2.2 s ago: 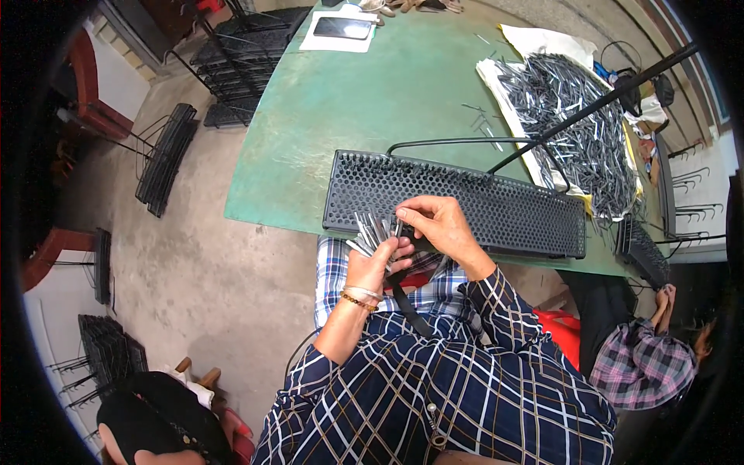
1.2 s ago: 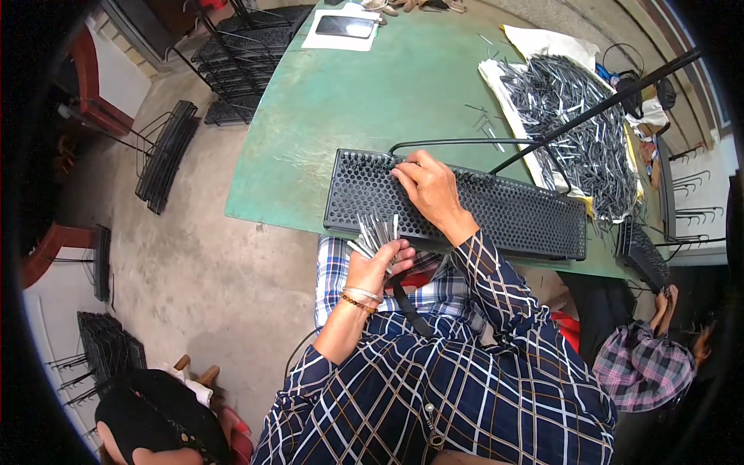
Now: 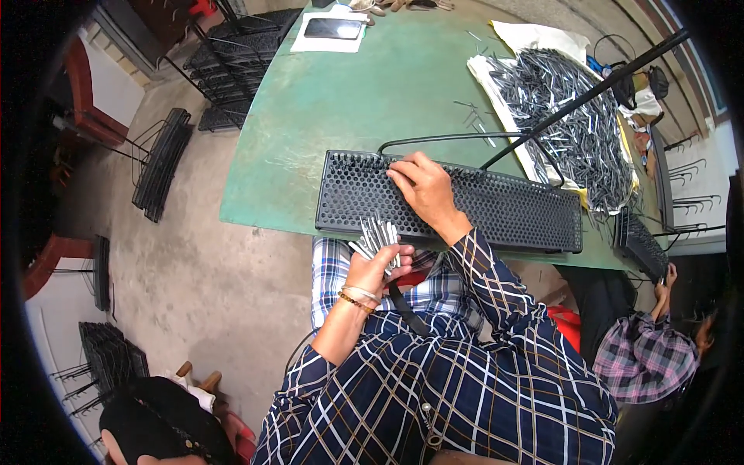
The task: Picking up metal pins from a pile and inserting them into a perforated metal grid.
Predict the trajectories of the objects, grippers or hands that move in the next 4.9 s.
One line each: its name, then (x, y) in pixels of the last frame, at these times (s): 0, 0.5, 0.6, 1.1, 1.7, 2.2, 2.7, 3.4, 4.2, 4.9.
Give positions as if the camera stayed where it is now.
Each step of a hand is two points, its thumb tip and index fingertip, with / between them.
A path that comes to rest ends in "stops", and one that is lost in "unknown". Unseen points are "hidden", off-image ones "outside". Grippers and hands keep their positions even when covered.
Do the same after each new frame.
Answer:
bundle of metal pins: (377, 238) (372, 233) (373, 233) (383, 242) (380, 239) (380, 236) (387, 239) (381, 236) (393, 238) (378, 233)
metal pin: hidden (393, 227) (395, 227) (399, 166) (393, 173) hidden hidden hidden hidden hidden
metal pin: hidden hidden hidden hidden hidden (401, 228) (412, 168) hidden hidden hidden
metal pin: hidden hidden hidden hidden hidden hidden hidden (400, 226) (419, 165) hidden
left hand: (396, 245)/(401, 243) (393, 236)/(397, 228) (394, 237)/(398, 230) (404, 248)/(404, 242) (403, 246)/(401, 238) (402, 242)/(400, 227) (408, 245)/(410, 242) (405, 242)/(407, 235) (413, 250)/(415, 246) (397, 243)/(401, 239)
right hand: (395, 174)/(397, 165) (394, 221)/(392, 223) (396, 221)/(396, 221) (405, 164)/(408, 157) (398, 176)/(401, 168) (401, 222)/(401, 221) (417, 168)/(420, 156) (402, 216)/(400, 214) (423, 166)/(423, 160) (396, 207)/(394, 205)

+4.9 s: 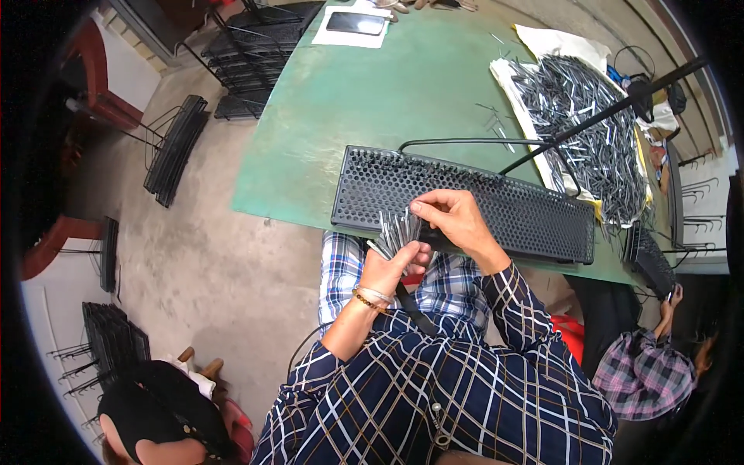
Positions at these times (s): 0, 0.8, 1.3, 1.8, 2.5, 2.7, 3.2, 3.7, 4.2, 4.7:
bundle of metal pins: (396, 232) (352, 234) (355, 234) (349, 231) (348, 232) (357, 232) stops
metal pin: (410, 217) (354, 156) (346, 166) hidden hidden hidden hidden hidden hidden hidden
metal pin: hidden hidden hidden (359, 220) (372, 194) (364, 155) (357, 156) (356, 160) (356, 167) (360, 162)
left hand: (415, 243)/(419, 239) (369, 239)/(378, 241) (372, 242)/(378, 241) (370, 235)/(374, 229) (365, 232)/(370, 227) (377, 235)/(381, 230) (379, 238)/(383, 235) stops
right hand: (417, 207)/(415, 205) (359, 151)/(361, 147) (352, 167)/(356, 162) (362, 214)/(364, 212) (377, 176)/(377, 175) (371, 152)/(370, 149) (365, 155)/(365, 151) (363, 162)/(364, 156) (362, 169)/(363, 163) (366, 168)/(366, 158)

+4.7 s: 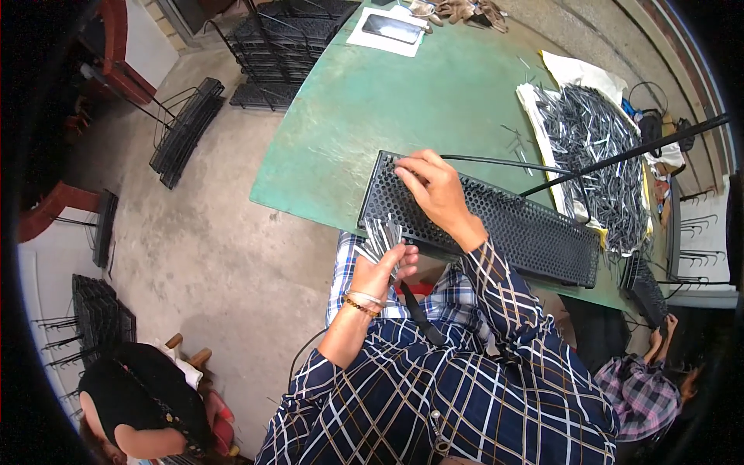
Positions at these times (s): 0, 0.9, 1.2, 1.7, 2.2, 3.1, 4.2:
bundle of metal pins: (380, 238) (392, 267) (397, 273) (393, 257) (374, 240) (381, 237) (384, 237)
metal pin: hidden (413, 267) (419, 271) (428, 229) (404, 168) hidden hidden
metal pin: hidden hidden hidden hidden hidden (413, 213) (406, 176)
left hand: (402, 247)/(405, 244) (414, 273)/(416, 266) (419, 281)/(422, 279) (416, 269)/(415, 266) (399, 249)/(396, 245) (405, 243)/(405, 241) (405, 244)/(405, 244)
right hand: (401, 174)/(401, 164) (420, 260)/(414, 256) (425, 264)/(419, 259) (443, 218)/(439, 212) (411, 170)/(412, 162) (421, 201)/(419, 197) (413, 176)/(418, 169)

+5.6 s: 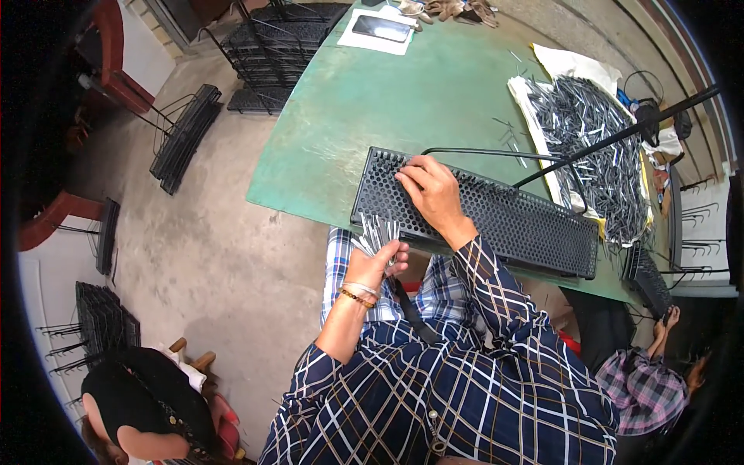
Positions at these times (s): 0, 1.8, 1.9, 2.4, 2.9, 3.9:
metal pin: hidden hidden (396, 229) (424, 176) stops
left hand: (396, 242)/(398, 241) (394, 238)/(399, 235) (399, 238)/(403, 229) (405, 241)/(408, 238) (401, 246)/(404, 242) (409, 249)/(412, 244)
right hand: (405, 177)/(407, 170) (404, 206)/(406, 201) (401, 226)/(402, 225) (430, 173)/(431, 166) (422, 177)/(426, 167) (425, 179)/(427, 173)

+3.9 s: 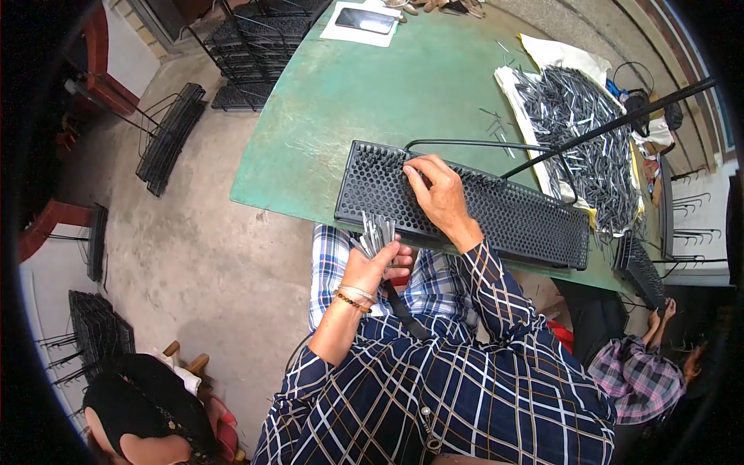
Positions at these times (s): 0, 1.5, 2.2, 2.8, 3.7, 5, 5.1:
bundle of metal pins: (375, 235) (371, 232) (390, 236) (379, 232) (400, 237) (355, 236) (353, 236)
metal pin: hidden (392, 232) (420, 175) hidden hidden hidden hidden
metal pin: hidden hidden hidden (405, 235) (422, 167) hidden hidden
left hand: (396, 244)/(399, 239) (393, 237)/(397, 227) (412, 243)/(414, 241) (399, 237)/(407, 235) (417, 243)/(421, 245) (372, 238)/(378, 235) (370, 239)/(376, 235)
right hand: (411, 172)/(413, 165) (395, 220)/(393, 221) (427, 164)/(428, 156) (406, 225)/(403, 214) (427, 168)/(426, 158) (365, 156)/(366, 147) (356, 156)/(356, 149)

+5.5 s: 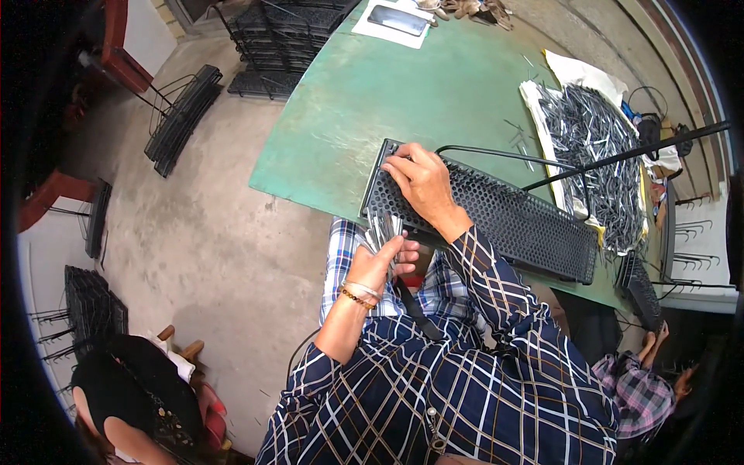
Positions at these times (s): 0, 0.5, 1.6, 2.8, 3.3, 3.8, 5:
metal pin: hidden (400, 224) (405, 207) (396, 155) hidden hidden hidden
metal pin: hidden hidden hidden hidden (402, 209) (408, 225) (412, 161)
left hand: (401, 236)/(406, 235) (402, 225)/(409, 219) (386, 220)/(394, 219) (400, 234)/(401, 232) (398, 228)/(402, 226) (399, 230)/(404, 231) (404, 234)/(407, 234)
right hand: (389, 170)/(392, 161) (403, 214)/(404, 215) (407, 186)/(407, 190) (399, 166)/(399, 155) (407, 190)/(409, 195) (408, 206)/(407, 208) (416, 159)/(419, 156)

